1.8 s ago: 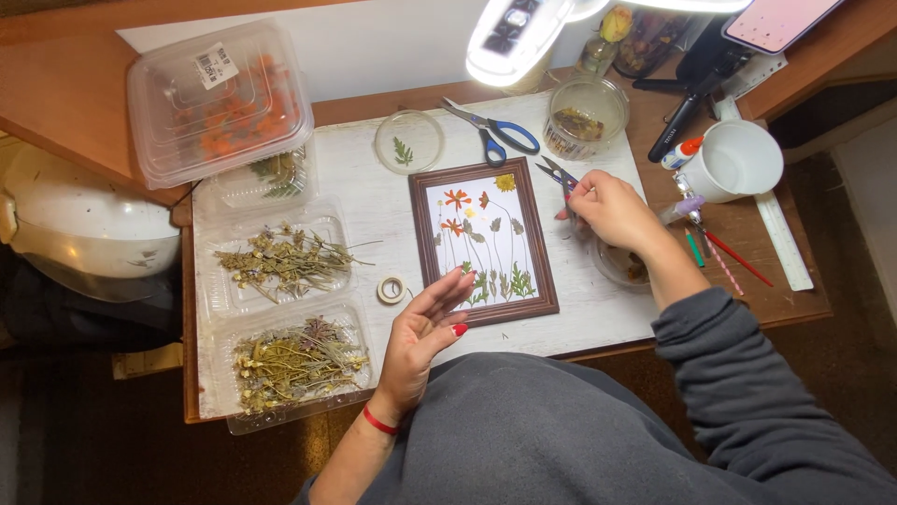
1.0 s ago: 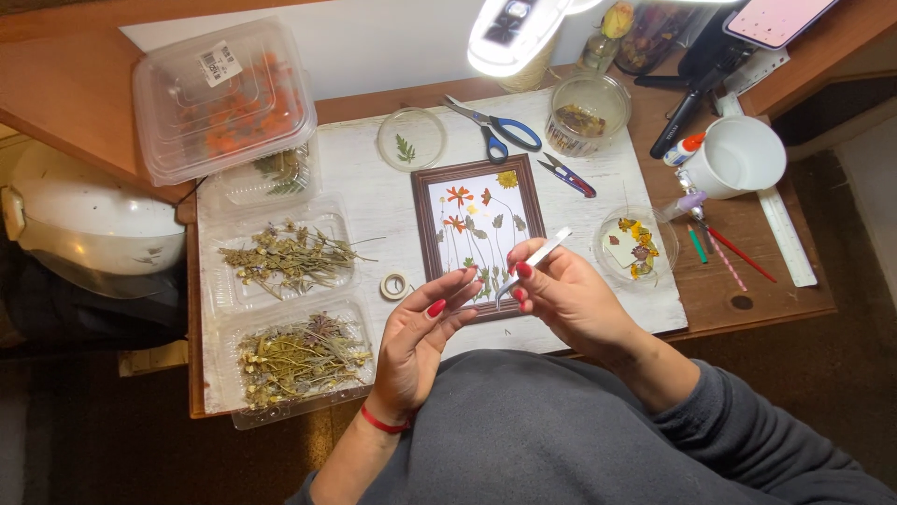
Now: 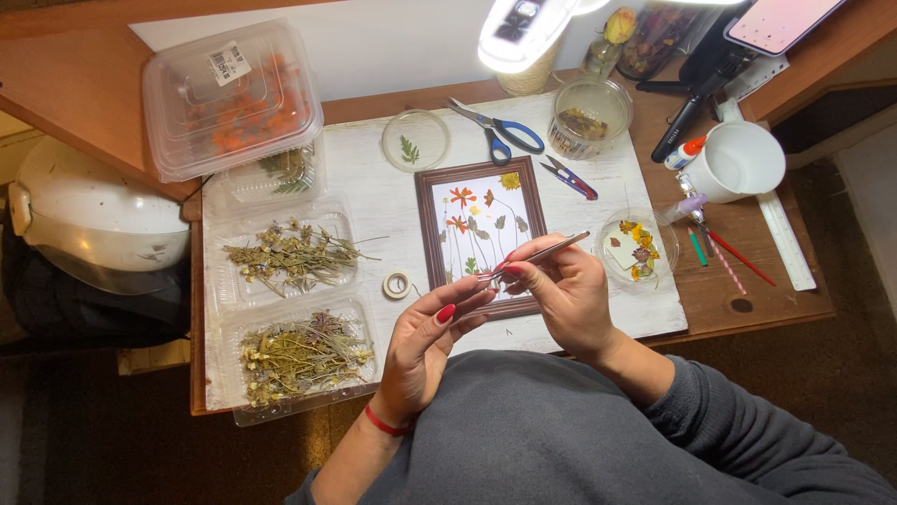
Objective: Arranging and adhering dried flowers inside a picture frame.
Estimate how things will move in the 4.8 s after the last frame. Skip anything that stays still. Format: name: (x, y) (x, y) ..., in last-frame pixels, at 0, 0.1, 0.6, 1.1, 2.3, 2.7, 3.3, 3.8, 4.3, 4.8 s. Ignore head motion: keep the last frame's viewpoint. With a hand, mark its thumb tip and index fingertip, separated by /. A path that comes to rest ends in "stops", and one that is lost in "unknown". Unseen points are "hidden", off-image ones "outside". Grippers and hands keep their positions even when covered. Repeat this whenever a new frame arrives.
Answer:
metal tweezers: (540, 255) (540, 255) (536, 256) (536, 256) (534, 251) (531, 252) (539, 246) (528, 250) stops
left hand: (448, 310)/(474, 280) (447, 310)/(474, 281) (451, 310)/(477, 280) (450, 311)/(475, 281) (455, 312)/(475, 277) (454, 313)/(474, 276) (456, 316)/(472, 273) (456, 315)/(470, 274) (468, 319)/(473, 272) (477, 323)/(479, 270)
right hand: (516, 266)/(509, 261) (516, 265)/(509, 261) (517, 266)/(511, 261) (516, 265)/(511, 262) (517, 262)/(510, 256) (512, 262)/(506, 260) (524, 252)/(519, 251) (508, 261)/(503, 256) (499, 259)/(500, 254) (499, 260)/(504, 257)

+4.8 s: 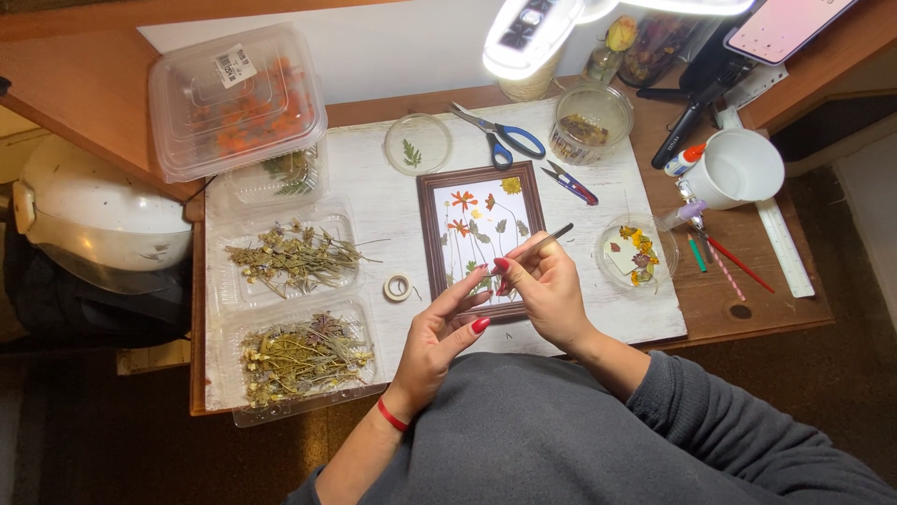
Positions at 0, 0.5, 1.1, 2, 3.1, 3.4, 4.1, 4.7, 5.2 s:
metal tweezers: (530, 251) (530, 253) (579, 257) (586, 263) (586, 263) (586, 262) (584, 262) (547, 263) (544, 264)
left hand: (481, 324)/(483, 272) (481, 321)/(477, 266) (491, 300)/(494, 294) (507, 290)/(504, 291) (510, 301)/(506, 300) (512, 299)/(509, 297) (498, 292)/(495, 292) (493, 292)/(508, 303) (496, 302)/(510, 302)
right hand: (503, 263)/(508, 260) (501, 267)/(507, 263) (556, 265)/(562, 264) (563, 273)/(568, 272) (561, 273)/(567, 272) (560, 274)/(567, 273) (560, 274)/(565, 273) (530, 268)/(533, 268) (526, 270)/(528, 271)

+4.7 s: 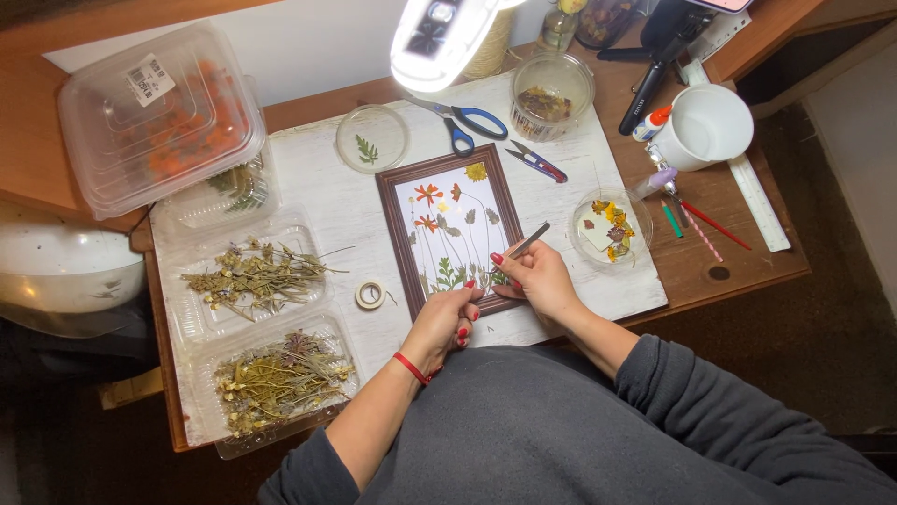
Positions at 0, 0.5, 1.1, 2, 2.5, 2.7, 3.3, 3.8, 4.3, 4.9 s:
metal tweezers: (519, 251) (516, 252) (511, 252) (533, 248) (520, 248) (513, 246) (496, 244) (495, 249) (494, 256) (496, 258)
left hand: (466, 289)/(484, 298) (471, 298)/(487, 296) (471, 300)/(485, 299) (485, 294)/(490, 301) (480, 290)/(490, 296) (481, 290)/(490, 295) (479, 289)/(488, 295) stops
right hand: (502, 259)/(505, 258) (499, 261)/(501, 261) (496, 262)/(499, 262) (514, 258)/(517, 258) (505, 267)/(515, 255) (499, 267)/(512, 260) (495, 266)/(505, 256) (494, 269)/(506, 262) (493, 276)/(503, 268) (492, 278)/(503, 269)

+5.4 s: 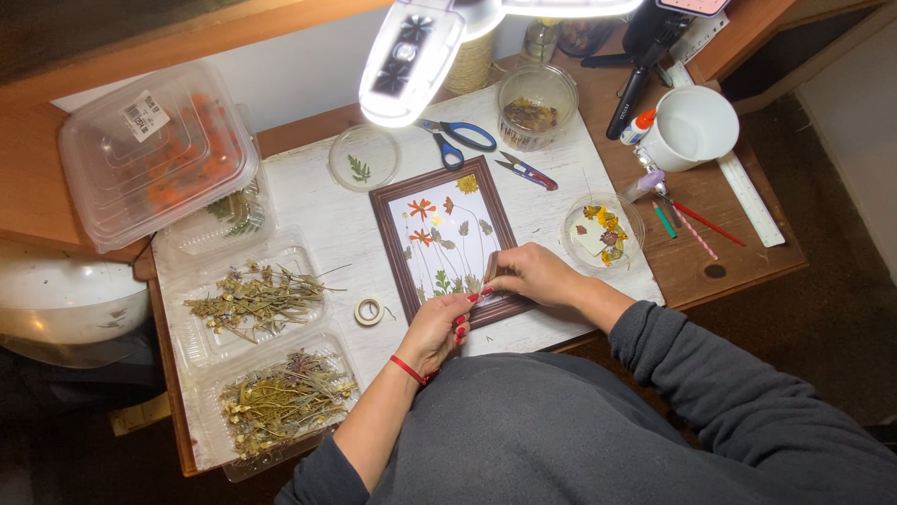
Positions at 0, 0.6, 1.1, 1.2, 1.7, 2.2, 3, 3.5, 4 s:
metal tweezers: (489, 271) (488, 273) (490, 274) (490, 274) (496, 270) (512, 263) (493, 260) stops
left hand: (470, 297)/(481, 301) (471, 298)/(481, 303) (472, 299)/(483, 306) (472, 300)/(482, 307) (473, 301)/(483, 308) (478, 300)/(483, 308) (479, 303)/(486, 311) (479, 303)/(486, 311) (473, 305)/(476, 323)

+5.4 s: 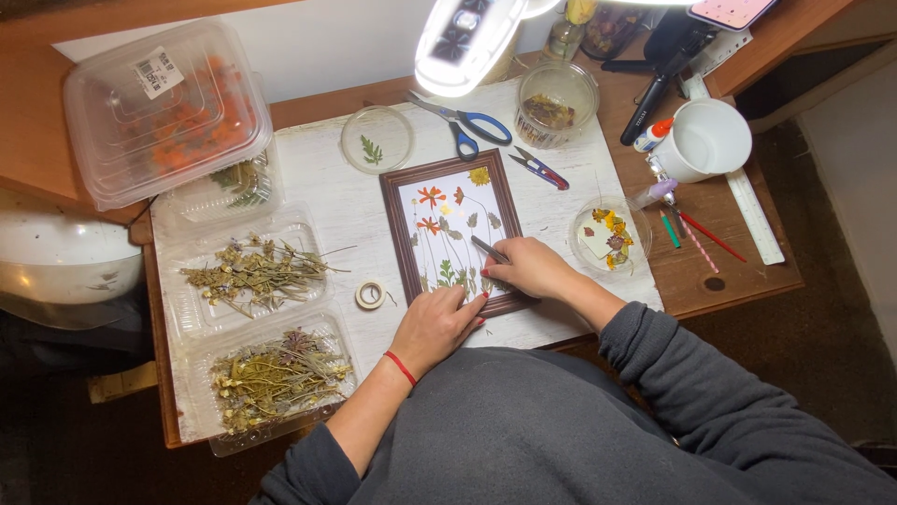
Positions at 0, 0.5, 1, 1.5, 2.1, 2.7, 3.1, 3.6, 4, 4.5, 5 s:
metal tweezers: (492, 252) (492, 252) (492, 253) (494, 253) (534, 246) (498, 248) (487, 255) (492, 275) (493, 281) (494, 285) (494, 294)
right hand: (485, 270)/(498, 268) (488, 272)/(497, 270) (489, 272)/(497, 268) (488, 272)/(497, 269) (524, 257)/(529, 268) (503, 255)/(487, 236) (493, 266)/(476, 246) (499, 285)/(483, 262) (498, 291)/(484, 262) (498, 297)/(486, 266) (498, 303)/(486, 269)

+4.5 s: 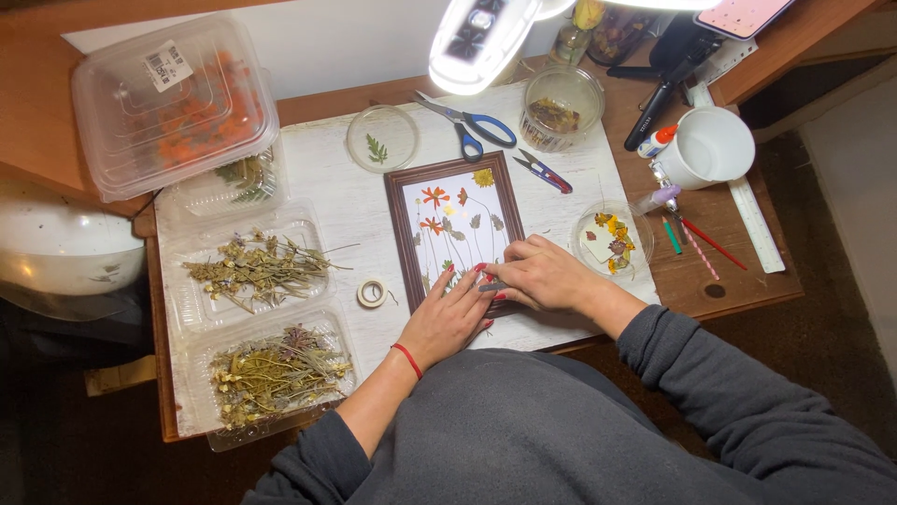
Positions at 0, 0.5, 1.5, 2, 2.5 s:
metal tweezers: (496, 286) (496, 295) (499, 304) (507, 299) (508, 312)
left hand: (490, 321)/(488, 289) (484, 316)/(488, 297) (484, 319)/(487, 304) stops
right hand: (500, 297)/(488, 267) (499, 303)/(488, 269) (506, 315)/(493, 280) (515, 310)/(498, 279) (512, 323)/(493, 292)

